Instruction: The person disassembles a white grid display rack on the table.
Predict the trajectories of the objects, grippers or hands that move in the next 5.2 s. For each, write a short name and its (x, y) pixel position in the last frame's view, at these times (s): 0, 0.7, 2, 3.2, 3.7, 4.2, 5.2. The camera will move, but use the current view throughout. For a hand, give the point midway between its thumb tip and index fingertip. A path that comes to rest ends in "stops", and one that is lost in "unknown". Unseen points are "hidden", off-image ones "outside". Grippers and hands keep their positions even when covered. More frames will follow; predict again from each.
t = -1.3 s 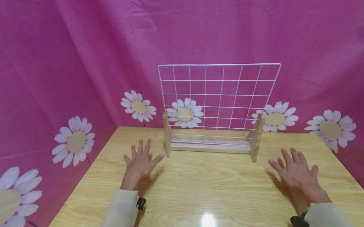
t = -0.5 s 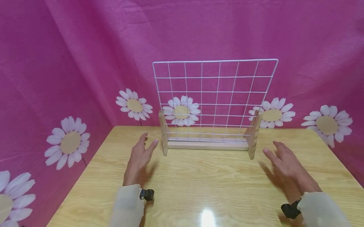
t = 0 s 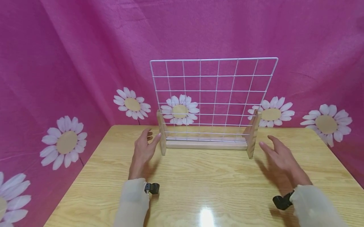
white wire grid panel: (208, 103) (208, 103) (209, 104) (210, 108) (210, 109) stops
wooden rack stand: (206, 144) (206, 144) (206, 145) (207, 150) (208, 152) stops
left hand: (159, 130) (165, 127) (166, 130) (166, 136) (165, 138) stops
right hand: (264, 137) (255, 130) (253, 131) (256, 135) (258, 137) stops

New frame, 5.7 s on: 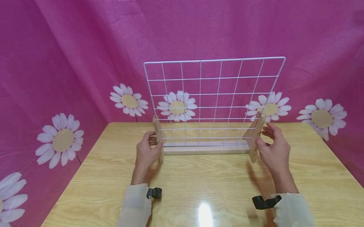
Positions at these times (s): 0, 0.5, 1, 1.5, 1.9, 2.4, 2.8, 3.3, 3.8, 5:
right hand: (261, 128) (256, 125) (242, 118) (224, 112) (216, 110) (210, 109) (208, 108) stops

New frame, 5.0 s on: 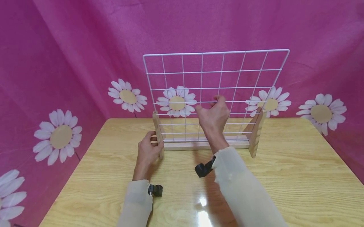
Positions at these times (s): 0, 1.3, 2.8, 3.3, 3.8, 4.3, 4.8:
white wire grid panel: (210, 102) (210, 96) (211, 90) (212, 89) (213, 85) (213, 84) (212, 80)
right hand: (206, 102) (206, 97) (209, 93) (209, 92) (209, 88) (210, 87) (209, 84)

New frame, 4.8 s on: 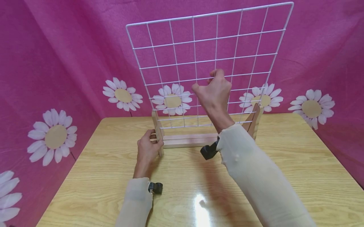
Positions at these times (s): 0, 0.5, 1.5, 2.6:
white wire grid panel: (206, 78) (207, 73) (212, 61) (214, 47)
right hand: (204, 82) (205, 78) (209, 65) (213, 50)

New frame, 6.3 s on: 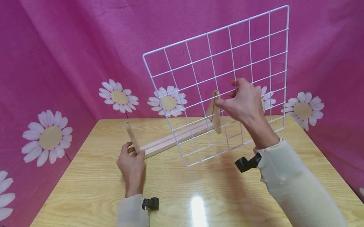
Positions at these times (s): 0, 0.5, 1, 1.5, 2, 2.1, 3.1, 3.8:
white wire grid panel: (227, 93) (228, 98) (228, 99) (228, 101) (228, 103) (228, 103) (231, 107) (234, 108)
left hand: (141, 145) (142, 146) (140, 145) (139, 141) (139, 138) (139, 137) (139, 137) (136, 145)
right hand: (225, 93) (227, 98) (225, 101) (225, 102) (226, 104) (226, 105) (227, 107) (231, 108)

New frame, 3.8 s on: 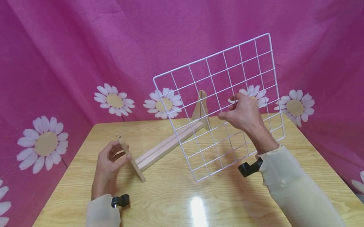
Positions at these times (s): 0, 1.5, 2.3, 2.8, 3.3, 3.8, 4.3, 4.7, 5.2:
white wire grid panel: (228, 107) (229, 110) (234, 114) (237, 117) (239, 122) (241, 127) (243, 132) (244, 134) (245, 135)
left hand: (133, 147) (138, 163) (142, 170) (147, 174) (153, 173) (160, 173) (169, 173) (176, 173) (185, 171)
right hand: (225, 108) (225, 111) (230, 114) (233, 116) (235, 120) (235, 126) (236, 130) stops

